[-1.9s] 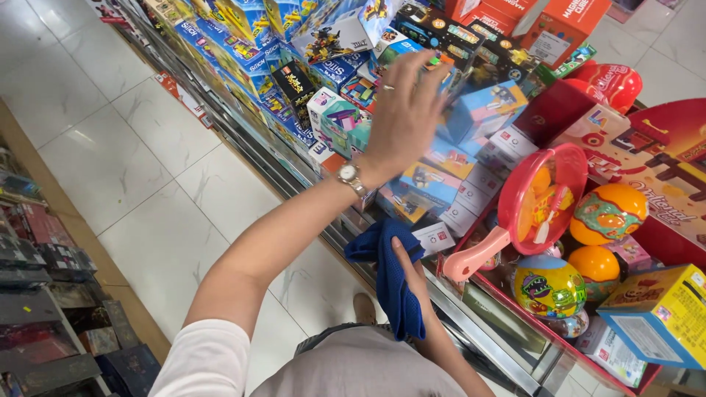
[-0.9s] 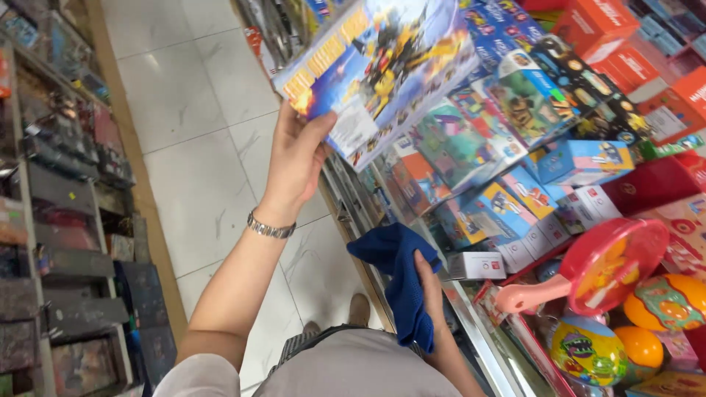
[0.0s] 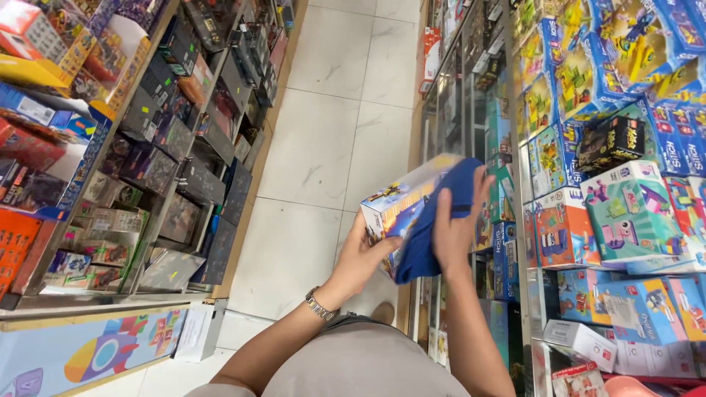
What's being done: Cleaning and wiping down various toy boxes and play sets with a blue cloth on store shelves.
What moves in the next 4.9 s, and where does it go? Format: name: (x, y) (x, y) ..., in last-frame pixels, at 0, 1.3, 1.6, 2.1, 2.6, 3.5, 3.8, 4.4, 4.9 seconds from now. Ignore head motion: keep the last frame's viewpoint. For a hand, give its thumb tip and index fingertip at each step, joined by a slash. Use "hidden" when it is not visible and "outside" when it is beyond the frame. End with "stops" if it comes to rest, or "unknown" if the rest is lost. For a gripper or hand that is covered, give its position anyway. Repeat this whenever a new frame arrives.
blue cloth: (436, 221) (420, 226) (407, 238) (490, 264) (471, 271) (477, 257) (471, 262) (480, 271) (485, 282)
large yellow robot toy box: (410, 204) (384, 201) (381, 177) (456, 198) outside outside outside outside outside
left hand: (399, 241)/(386, 202) (374, 238)/(357, 200) (359, 218)/(350, 191) (403, 217)/(405, 191) (674, 87)/(683, 25) outside (693, 124)/outside (686, 153)/outside (633, 163)/(652, 130)
right hand: (446, 192)/(481, 169) (426, 205)/(433, 191) (427, 220)/(402, 206) (497, 206)/(475, 185) (492, 247)/(470, 235) (502, 242)/(476, 238) (498, 247)/(472, 243) (508, 257)/(476, 250) (505, 260)/(490, 260)

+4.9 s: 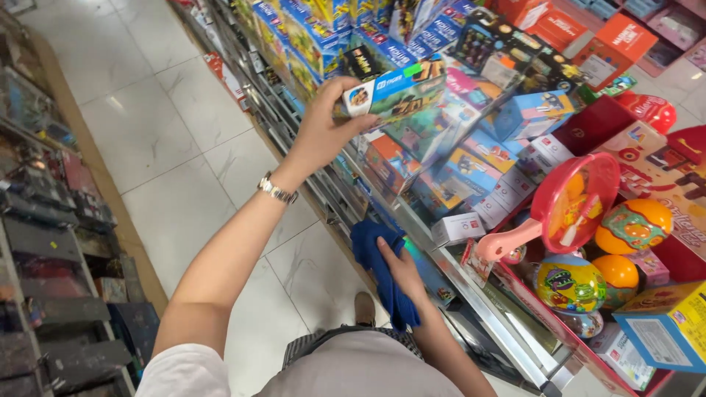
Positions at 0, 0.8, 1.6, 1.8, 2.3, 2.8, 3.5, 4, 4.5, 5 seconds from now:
blue cloth: (383, 268) (330, 204) (371, 219) (332, 262) (368, 231) (371, 240) (363, 231) (367, 248) (373, 214) (270, 234)
small blue-green building block box: (395, 93) (295, 247) (289, 246) (307, 238) (307, 200) (391, 23) (426, 58) stops
slim black patterned toy box: (488, 50) (488, 50) (488, 50) (488, 50) (488, 50) (488, 50) (488, 50) (422, 42) (257, 255) (233, 314)
left hand: (374, 121)/(362, 91) (304, 269)/(291, 255) (288, 265)/(282, 249) (304, 267)/(295, 251) (309, 228)/(291, 212) (393, 43)/(374, 18) (429, 36)/outside (409, 76)/(392, 36) (274, 260)/(259, 254) (270, 303)/(255, 295)
right hand: (382, 241)/(376, 245) (321, 222)/(319, 189) (382, 220)/(379, 205) (338, 262)/(341, 237) (402, 220)/(382, 206) (398, 231)/(382, 222) (390, 218)/(372, 215) (371, 247)/(370, 232) (377, 217)/(377, 200) (277, 259)/(275, 241)

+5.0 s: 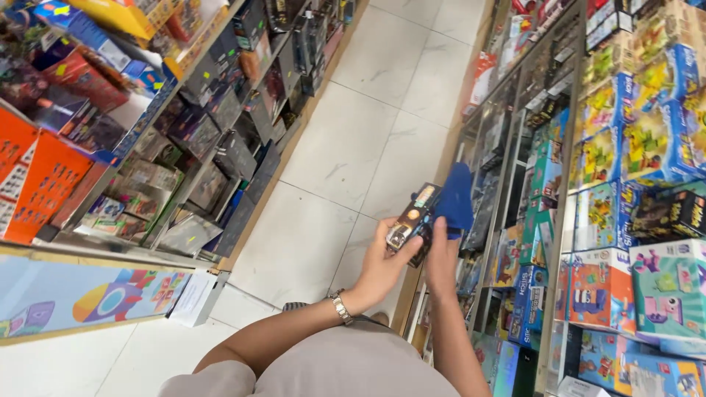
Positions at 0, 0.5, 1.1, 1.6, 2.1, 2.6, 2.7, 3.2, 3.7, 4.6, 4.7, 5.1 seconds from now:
blue cloth: (455, 201) (441, 221) (423, 242) (422, 250) (449, 295) (470, 313) (479, 318) (487, 302) (497, 296) (523, 281) (550, 277) (523, 204)
slim black patterned toy box: (414, 221) (408, 216) (396, 264) (401, 269) (483, 274) outside outside outside stops
large blue Stitch box: (695, 86) (695, 86) (695, 86) (695, 86) (695, 86) (695, 86) (695, 86) (695, 86) outside (655, 151) (580, 172) (551, 209)
left hand: (416, 239)/(407, 222) (410, 233)/(399, 214) (403, 271)/(400, 246) (397, 275)/(404, 256) (435, 282)/(442, 254) outside outside outside (676, 111)/outside (597, 168)/(604, 125) (544, 186)/(546, 156) (493, 227)/(503, 210)
right hand: (443, 220)/(445, 206) (426, 242)/(436, 218) (412, 267)/(412, 241) (398, 269)/(407, 244) (480, 293)/(466, 282) (488, 317)/(470, 309) (498, 325)/(480, 314) (511, 304)/(493, 297) (519, 296)/(500, 284) (557, 295)/(542, 278) (580, 294)/(568, 276) (501, 230)/(514, 206)

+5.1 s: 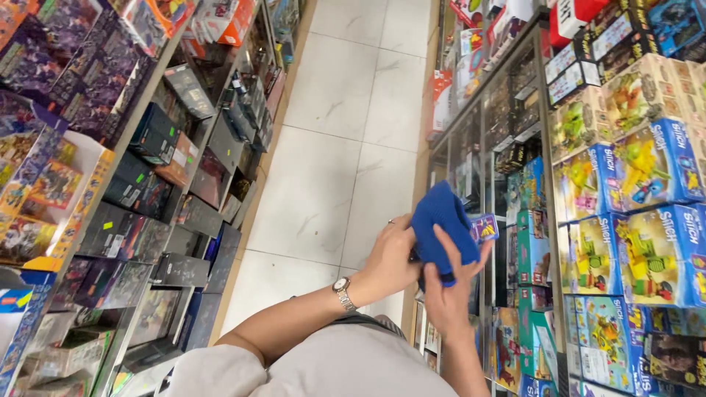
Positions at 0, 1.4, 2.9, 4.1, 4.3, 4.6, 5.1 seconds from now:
blue cloth: (443, 228) (474, 220) (435, 276) (448, 249) (436, 240) (434, 243) (442, 256)
large blue Stitch box: (469, 232) (421, 215) (630, 176) outside stops
left hand: (423, 259)/(426, 239) (403, 250)/(390, 223) (578, 152)/(604, 109) (444, 205)/(464, 197) (419, 196)/(449, 180) (416, 223)/(429, 211) (450, 249)/(455, 230)
right hand: (430, 261)/(436, 233) (460, 233)/(483, 210) (475, 264)/(446, 251) (461, 265)/(432, 236) (436, 262)/(424, 247) (449, 242)/(446, 225) (437, 260)/(472, 229)

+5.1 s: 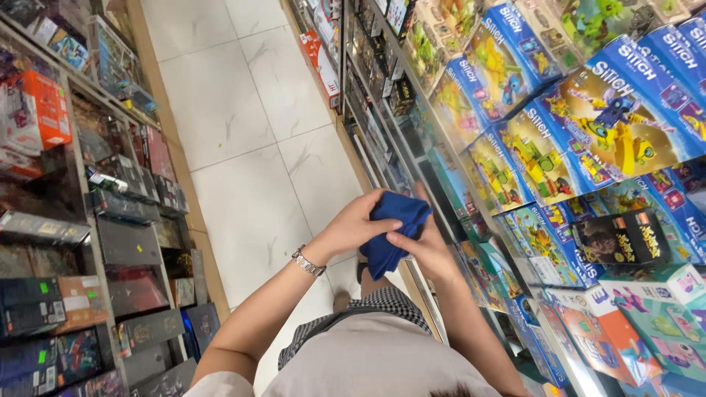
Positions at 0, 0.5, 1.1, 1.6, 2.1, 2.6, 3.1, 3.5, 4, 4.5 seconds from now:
blue cloth: (394, 229) (396, 245) (402, 247) (410, 240) (454, 232) (451, 167) (422, 178) (406, 195) (483, 179) (453, 246)
small blue Stitch box: (507, 57) (507, 57) (507, 57) (560, 115) (547, 94) (439, 152) (454, 126) (438, 124) (455, 201) (463, 181)
left hand: (397, 221)/(397, 199) (431, 105)/(467, 60) (447, 130)/(504, 99) (456, 156)/(490, 122) (455, 162)/(471, 124) (412, 200)/(415, 165) (413, 193)/(401, 159) (387, 163)/(378, 151) (402, 204)/(406, 186) (418, 188)/(416, 164)
right hand: (390, 235)/(413, 190) (399, 243)/(398, 227) (408, 246)/(406, 231) (425, 238)/(420, 225) (457, 237)/(474, 222) (444, 177)/(458, 150) (396, 188)/(420, 163) (385, 204)/(406, 177) (515, 196)/(497, 175) (490, 229)/(467, 205)

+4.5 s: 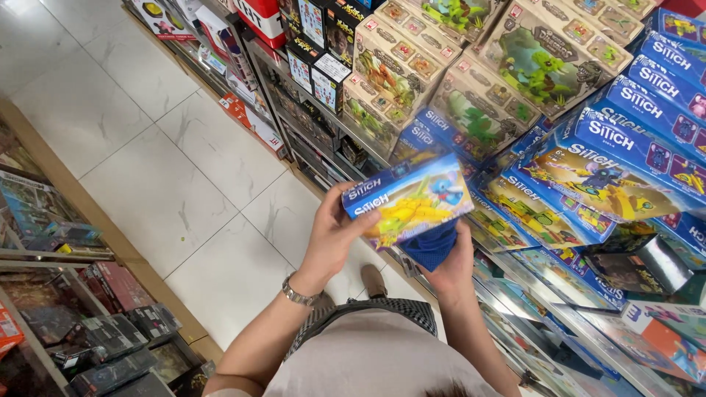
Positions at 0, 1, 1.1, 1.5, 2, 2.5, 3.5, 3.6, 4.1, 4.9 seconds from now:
blue cloth: (432, 245) (431, 259) (430, 259) (430, 262) (430, 265) (415, 256) (318, 236) (329, 225) (336, 226) (428, 200)
small blue Stitch box: (408, 202) (461, 138) stops
small beige toy box: (392, 64) (392, 64) (392, 64) (392, 64) (404, 95) (378, 99) (359, 198) (364, 192) (328, 192) (382, 220)
left hand: (375, 214)/(363, 190) (414, 144)/(436, 112) (418, 137)/(437, 111) (389, 127)/(401, 41) (347, 78)/(382, 51) (341, 129)/(336, 89) (339, 241)/(320, 211) (334, 240)/(325, 217) (300, 224)/(297, 218) (333, 228)/(332, 219)
right hand: (458, 216)/(429, 201) (458, 252)/(433, 243) (457, 253)/(432, 243) (456, 255)/(433, 248) (456, 257)/(432, 249) (442, 249)/(421, 239) (320, 253)/(316, 216) (329, 243)/(328, 208) (336, 251)/(335, 222) (440, 212)/(412, 191)

